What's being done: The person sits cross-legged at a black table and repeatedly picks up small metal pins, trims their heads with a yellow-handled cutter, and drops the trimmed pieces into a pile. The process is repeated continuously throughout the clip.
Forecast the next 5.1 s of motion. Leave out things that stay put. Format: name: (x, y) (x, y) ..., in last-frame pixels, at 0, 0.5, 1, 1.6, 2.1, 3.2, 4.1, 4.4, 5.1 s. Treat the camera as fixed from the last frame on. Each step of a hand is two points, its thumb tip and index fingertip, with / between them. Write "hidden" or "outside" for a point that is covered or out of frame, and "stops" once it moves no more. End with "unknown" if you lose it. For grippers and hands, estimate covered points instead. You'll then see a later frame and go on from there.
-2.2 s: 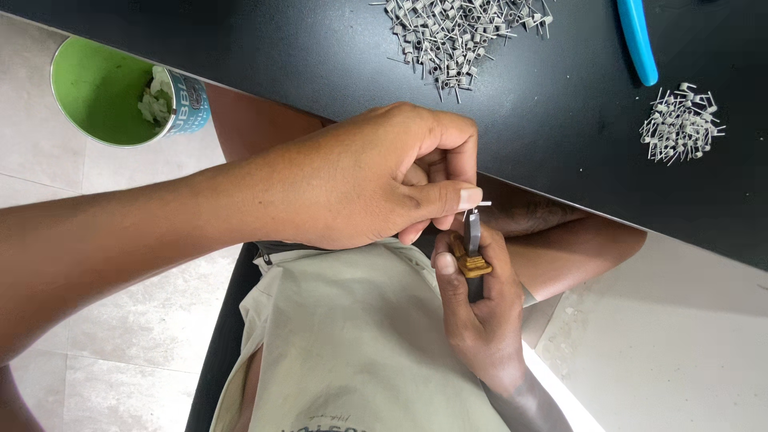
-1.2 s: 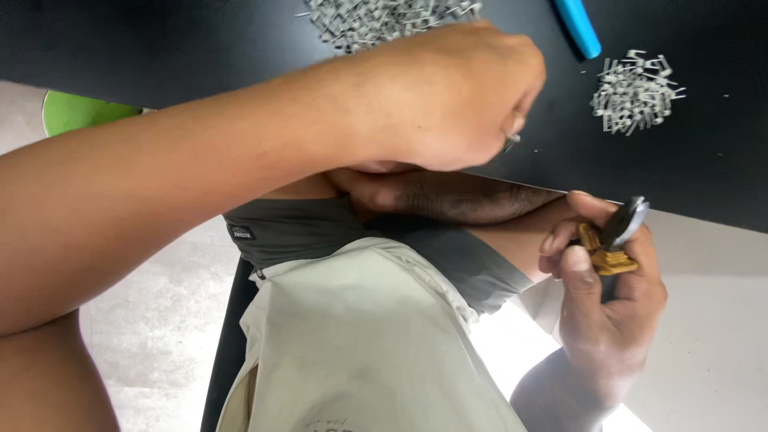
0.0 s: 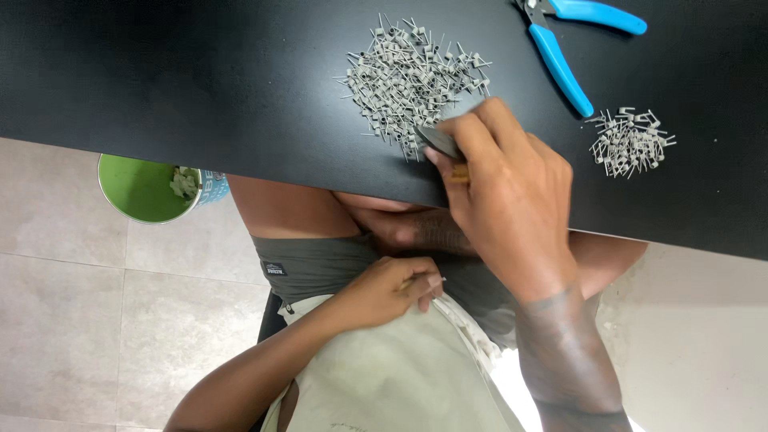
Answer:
yellow and black pliers: (457, 166) (588, 227) (585, 244) (484, 268) (482, 266) (497, 279) (497, 275) stops
yellow-handled metal rod tool: (410, 282) (447, 229) (450, 226) (428, 230) (428, 221) (425, 234) (469, 224) (462, 232) (462, 221)
small metal wire coil: hidden (509, 193) (493, 204) (463, 216) (456, 213) (459, 227) (467, 227) (469, 231) (459, 225)
left hand: (437, 278)/(437, 298) (474, 241)/(496, 184) (478, 238)/(485, 201) (448, 232)/(448, 222) (444, 228)/(452, 206) (443, 235)/(449, 227) (450, 238)/(465, 223) (454, 234)/(466, 241) (444, 229)/(457, 221)
right hand: (436, 143)/(449, 137) (515, 191)/(535, 189) (553, 234)/(595, 216) (458, 267)/(453, 244) (454, 262)/(447, 239) (468, 275)/(465, 253) (468, 270)/(458, 252) (466, 270)/(461, 250) (462, 271)/(454, 252)

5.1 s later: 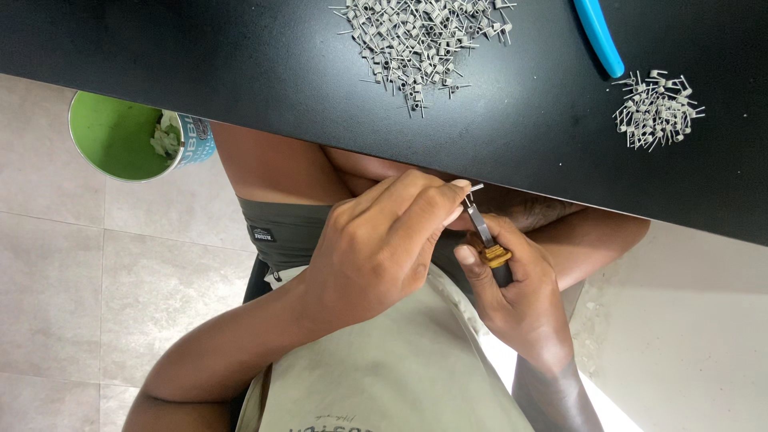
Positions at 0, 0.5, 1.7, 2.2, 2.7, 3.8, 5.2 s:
yellow and black pliers: (494, 251) (492, 251) (527, 323) (534, 311) (594, 265) (518, 260) (530, 244)
yellow-handled metal rod tool: (470, 190) (426, 210) hidden (441, 364) (485, 238) (486, 204) (469, 206)
small metal wire coil: (467, 193) (464, 195) hidden (453, 362) hidden (487, 206) (477, 196)
left hand: (450, 197)/(464, 189) (445, 204)/(455, 207) (468, 327)/(458, 353) (460, 349)/(418, 384) (482, 219)/(497, 234) (482, 201)/(464, 241) (463, 214)/(469, 198)
right hand: (463, 246)/(454, 225) (462, 248)/(454, 223) (494, 323)/(482, 293) (506, 287)/(484, 290) (546, 250)/(545, 223) (486, 245)/(481, 223) (507, 223)/(491, 206)

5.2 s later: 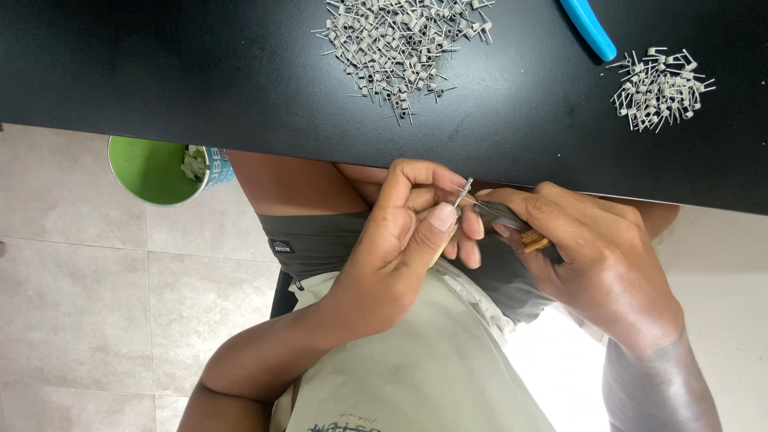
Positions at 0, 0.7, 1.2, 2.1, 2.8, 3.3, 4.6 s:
yellow and black pliers: (529, 235) (520, 255) (479, 266) (505, 251) (497, 254) (498, 256) (480, 284)
yellow-handled metal rod tool: (456, 203) (446, 219) (410, 232) (418, 262) (417, 266) (420, 269) (424, 275)
small metal wire coil: (463, 192) (449, 220) (412, 230) (418, 262) (417, 266) stops
left hand: (450, 211)/(458, 195) (430, 220)/(430, 212) (395, 227)/(403, 223) (400, 251)/(414, 254) (398, 255)/(411, 259) (400, 258)/(411, 257) (406, 249)/(411, 265)
right hand: (505, 216)/(487, 200) (556, 211)/(493, 192) (489, 245)/(457, 199) (492, 220)/(453, 202) (468, 233)/(446, 202) (476, 232)/(444, 204) (494, 262)/(455, 221)

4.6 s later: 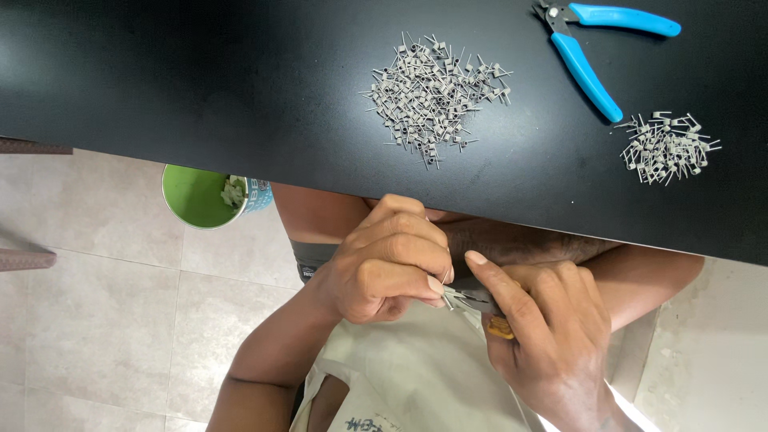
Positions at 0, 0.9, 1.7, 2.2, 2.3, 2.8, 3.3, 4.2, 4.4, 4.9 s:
yellow and black pliers: (499, 317) (495, 328) (504, 328) (517, 303) (505, 287) (496, 278) (488, 282) (562, 282) (649, 280) (709, 267)
yellow-handled metal rod tool: (448, 301) (430, 307) (428, 347) (446, 208) (475, 211) (482, 225) (470, 228) (494, 229) (540, 204) (497, 268)
small metal wire coil: (446, 295) (429, 300) (428, 338) (455, 207) (464, 217) (469, 230) (457, 234) (480, 233) (529, 206) (556, 168)
left hand: (433, 277)/(437, 291) (422, 284)/(422, 291) (419, 325)/(427, 328) (471, 192)/(446, 225) (481, 203)/(454, 234) (481, 218)/(464, 233) (468, 224)/(451, 236) (487, 222)/(465, 235) (522, 174)/(515, 203) (525, 222)/(512, 251)
right hand: (513, 297)/(477, 257) (514, 287)/(467, 268) (496, 291)/(472, 287) (488, 303)/(483, 268) (479, 290)/(476, 251) (470, 279)/(472, 250) (462, 274)/(471, 245) (526, 281)/(532, 234) (611, 277)/(620, 228) (662, 241)/(682, 238)

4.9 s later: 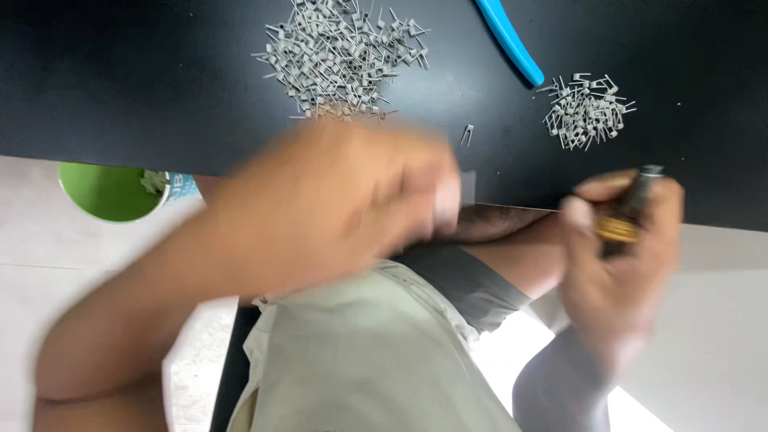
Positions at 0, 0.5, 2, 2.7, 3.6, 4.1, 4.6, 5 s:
yellow and black pliers: (620, 224) (553, 144) (543, 234) (434, 249) (449, 276) (472, 294) (475, 319) (499, 279)
yellow-handled metal rod tool: (424, 243) (397, 296) (409, 230) (360, 218) (353, 237) (373, 308) (396, 384) (407, 310)
small metal wire coil: (468, 132) (544, 75) hidden hidden hidden hidden hidden hidden
small metal wire coil: hidden hidden (462, 215) (393, 199) (402, 233) (403, 305) (405, 381) (412, 310)
left hand: (437, 196)/(428, 228) (425, 302)/(414, 321) (432, 244)/(453, 204) (380, 218)/(384, 207) (397, 220)/(372, 267) (404, 262)/(404, 270) (408, 369)/(383, 408) (444, 347)/(432, 404)
right hand: (580, 202)/(597, 198) (547, 117)/(534, 102) (469, 232)/(537, 203) (409, 247)/(410, 206) (415, 266)/(414, 245) (437, 287)/(435, 263) (459, 310)/(435, 306) (484, 272)/(447, 261)

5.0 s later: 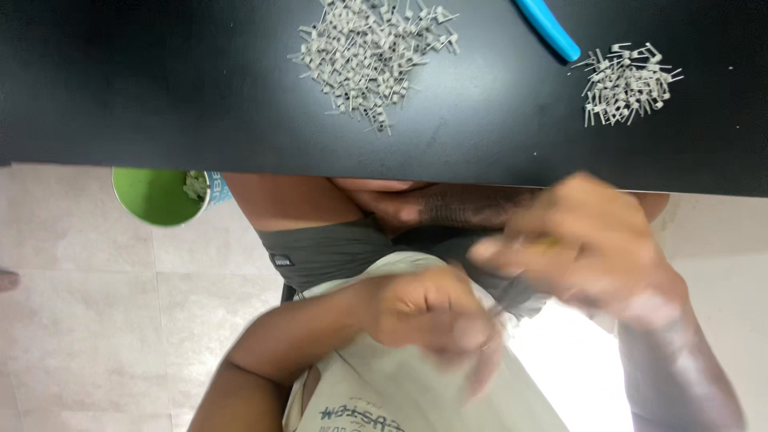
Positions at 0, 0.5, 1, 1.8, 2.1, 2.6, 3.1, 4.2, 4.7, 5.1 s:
yellow and black pliers: (534, 264) (492, 258) (500, 252) (519, 246) (511, 249) (514, 236) (503, 264) (482, 264) (474, 267) (474, 264)
yellow-handled metal rod tool: (443, 297) (452, 209) (453, 204) (434, 247) (445, 212) (435, 211) (423, 242) (397, 284) stops
small metal wire coil: (448, 297) (452, 214) (453, 207) (460, 219) (446, 211) (441, 200) (426, 243) (395, 282) stops
left hand: (481, 331)/(472, 389) (436, 213)/(448, 232) (441, 208)/(445, 237) (453, 205)/(451, 264) (435, 204)/(436, 222) (429, 222)/(438, 204) (405, 243)/(404, 235) (378, 274)/(392, 278) (373, 279)/(387, 277) (376, 273)/(386, 274)
right hand: (518, 258)/(479, 248) (465, 245)/(457, 215) (471, 239)/(466, 220) (493, 229)/(477, 219) (487, 229)/(472, 216) (503, 213)/(470, 201) (527, 218)/(474, 204) (464, 232)/(426, 218) (451, 243)/(419, 222) (449, 250)/(419, 218)

